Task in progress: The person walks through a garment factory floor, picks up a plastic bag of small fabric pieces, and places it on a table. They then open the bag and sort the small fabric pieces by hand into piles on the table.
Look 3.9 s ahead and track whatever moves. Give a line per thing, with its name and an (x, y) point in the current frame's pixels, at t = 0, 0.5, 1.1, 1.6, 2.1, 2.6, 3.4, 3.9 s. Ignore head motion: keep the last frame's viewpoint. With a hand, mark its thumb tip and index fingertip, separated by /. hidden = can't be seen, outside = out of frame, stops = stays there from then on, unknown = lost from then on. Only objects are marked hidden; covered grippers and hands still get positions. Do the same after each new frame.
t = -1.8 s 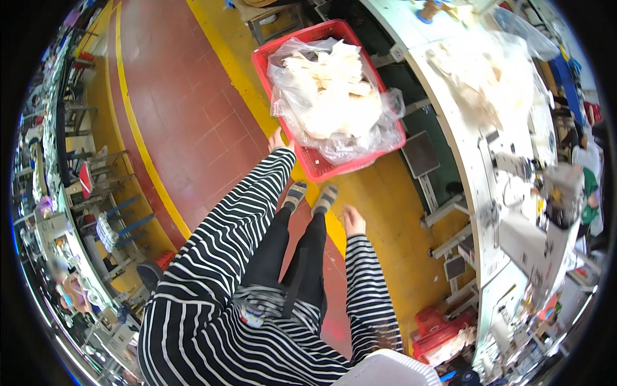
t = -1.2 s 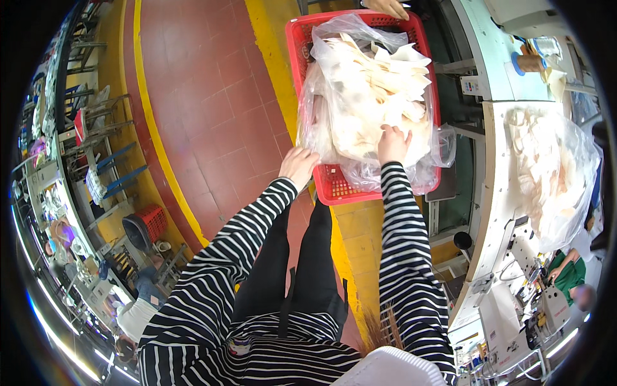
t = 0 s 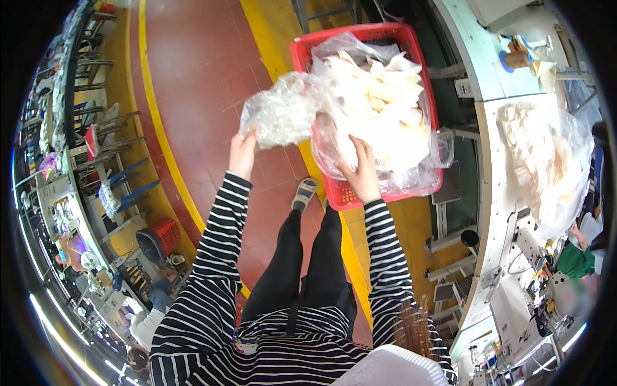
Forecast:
clear plastic bag: (284, 110) (183, 114) (129, 81) (139, 102) (99, 89) (118, 18) hidden hidden
left hand: (255, 129)/(260, 121) (132, 141)/(138, 131) (128, 105)/(129, 84) (95, 91)/(85, 72) (73, 89)/(75, 83) (109, 8)/(115, 4) unknown
right hand: (343, 162)/(350, 138) (340, 48)/(325, 43) (150, 6)/outside (285, 48)/(250, 38) (183, 4)/outside (147, 3)/(149, 3) unknown

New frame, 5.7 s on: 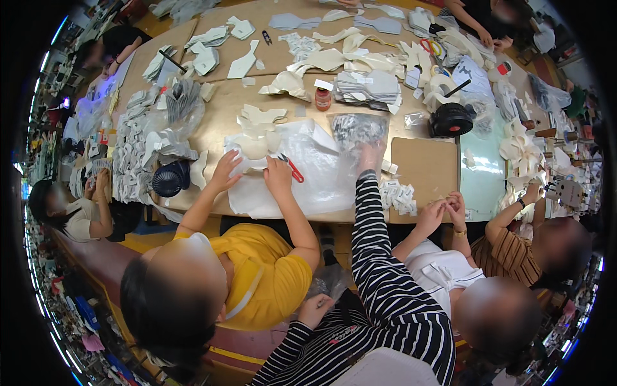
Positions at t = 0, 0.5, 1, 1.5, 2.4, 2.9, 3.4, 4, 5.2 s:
clear plastic bag: (328, 284) (327, 284) (334, 282) (332, 282) (323, 294) (320, 326) (283, 351) (299, 328) (320, 292)
large bundle of black-and-white fabric pieces: (359, 130) (360, 135) (355, 140) (349, 156) (361, 170) (371, 312) (303, 341) (294, 352) hidden
left hand: (332, 302)/(331, 301) (333, 300)/(331, 300) (334, 300)/(332, 301) (335, 302)/(334, 302) (312, 315)/(317, 308) (297, 336)/(288, 318) (294, 385)/(302, 373) (279, 360)/(284, 346) (318, 326)/(315, 306)
right hand: (360, 140)/(370, 134) (362, 142)/(372, 135) (355, 152)/(366, 141) (343, 171)/(355, 159) (365, 182)/(363, 169) (393, 320)/(402, 308) (303, 340)/(295, 332) (316, 327)/(312, 301) (351, 148)/(359, 141)

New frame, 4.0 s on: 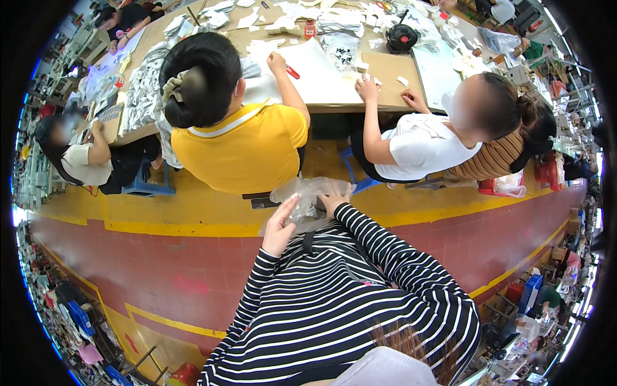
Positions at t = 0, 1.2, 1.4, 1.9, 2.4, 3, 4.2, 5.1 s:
clear plastic bag: (308, 203) (325, 158) (328, 156) (329, 148) (327, 149) (315, 210) (155, 314) (80, 281)
large bundle of black-and-white fabric pieces: (308, 207) hidden hidden hidden hidden hidden (153, 304) (78, 281)
small bundle of black-and-white fabric pieces: hidden hidden hidden hidden (345, 85) (321, 216) hidden hidden
left hand: (291, 227)/(296, 198) (328, 187)/(322, 168) (331, 186)/(325, 166) (326, 183)/(319, 163) (322, 188)/(314, 163) (313, 255)/(304, 222) (157, 341)/(138, 331) (78, 285)/(72, 282)
right hand: (326, 221)/(317, 191) (332, 68)/(338, 64) (334, 64)/(338, 64) (343, 65)/(342, 68) (352, 80)/(352, 80) (307, 208)/(308, 212) (158, 298)/(154, 299) (107, 261)/(108, 256)

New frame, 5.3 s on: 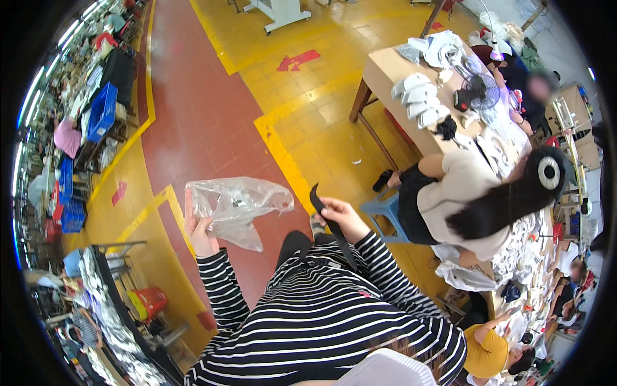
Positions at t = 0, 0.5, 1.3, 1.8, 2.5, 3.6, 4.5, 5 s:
clear plastic bag: (236, 207) (250, 64) outside outside (476, 9) (471, 0) outside outside
large bundle of black-and-white fabric pieces: (241, 202) hidden hidden hidden hidden (471, 0) outside outside
left hand: (211, 219)/(191, 190) (233, 59)/(232, 44) outside outside (477, 10)/(486, 15) outside outside outside
right hand: (323, 212)/(316, 201) (312, 68)/(306, 69) outside (415, 16)/(413, 17) (475, 16)/(475, 17) (476, 10)/(476, 11) outside outside

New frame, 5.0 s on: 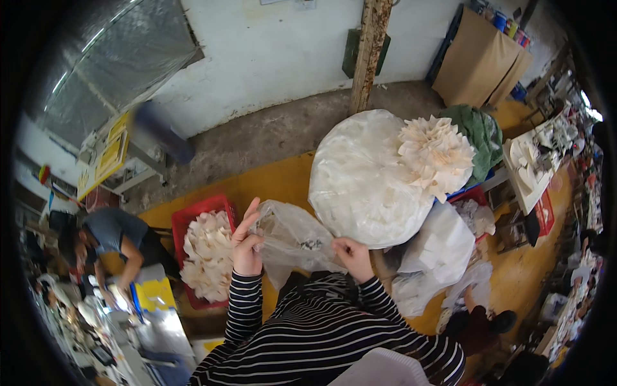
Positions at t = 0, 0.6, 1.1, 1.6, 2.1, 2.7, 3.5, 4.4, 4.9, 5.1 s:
clear plastic bag: (292, 241) (299, 102) (354, 70) (394, 47) (433, 43) (481, 58) (526, 85) (552, 121) (548, 132) (541, 145)
large bundle of black-and-white fabric pieces: (309, 243) (299, 104) (354, 72) (395, 49) (432, 46) (482, 64) hidden (553, 122) (545, 128) (538, 138)
small bundle of black-and-white fabric pieces: hidden hidden hidden hidden hidden hidden hidden hidden (551, 137) (543, 148)
left hand: (262, 240)/(259, 214) (285, 95)/(296, 89) (335, 60)/(350, 59) (380, 40)/(394, 38) (418, 42)/(422, 37) (470, 54)/(474, 53) (520, 80)/(524, 81) (552, 117)/(557, 121) (554, 130)/(559, 134) (553, 134)/(556, 138)
right hand: (335, 248)/(335, 244) (325, 121)/(325, 122) (377, 89)/(376, 91) (414, 66)/(414, 66) (448, 56)/(447, 57) (488, 71)/(488, 72) (526, 93)/(525, 94) (550, 123)/(550, 125) (547, 141)/(549, 144) (546, 150)/(545, 152)

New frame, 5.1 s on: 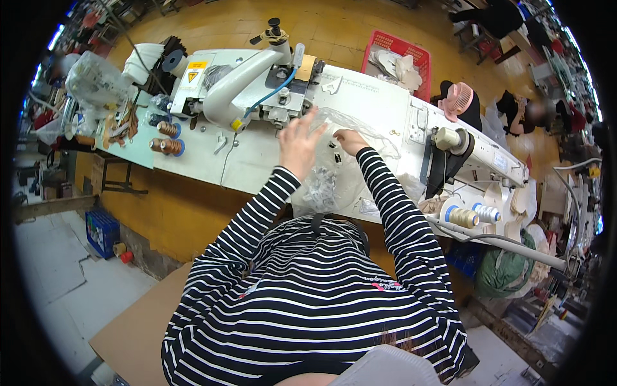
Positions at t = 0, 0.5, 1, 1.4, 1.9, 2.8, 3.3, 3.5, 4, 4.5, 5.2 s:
clear plastic bag: (335, 164) (333, 171) (341, 178) (346, 172) (336, 183) (336, 181) (339, 169) (336, 171) (337, 176) (348, 188) (367, 176)
large bundle of black-and-white fabric pieces: (321, 183) (325, 181) (332, 179) (309, 174) (276, 152) stops
small bundle of black-and-white fabric pieces: (335, 152) hidden hidden hidden (326, 197) (316, 168) (309, 151) (308, 149) (312, 141) stops
left hand: (310, 151)/(327, 131) (320, 197)/(317, 185) (332, 188)/(331, 173) (303, 185)/(301, 171) (267, 158)/(261, 152) (308, 202)/(307, 196) (308, 197)/(314, 187) (295, 197)/(297, 186) (325, 194)/(333, 188) (315, 193)/(333, 172) (317, 149)/(331, 142)
right hand: (340, 141)/(334, 135) (341, 159)/(341, 156) (345, 174)/(343, 171) (345, 178)/(341, 177) (329, 205)/(324, 200) (351, 181)/(349, 182) (307, 144)/(306, 145) (309, 139)/(310, 139) (338, 173)/(336, 160) (366, 200)/(380, 181) (415, 176)/(413, 171)

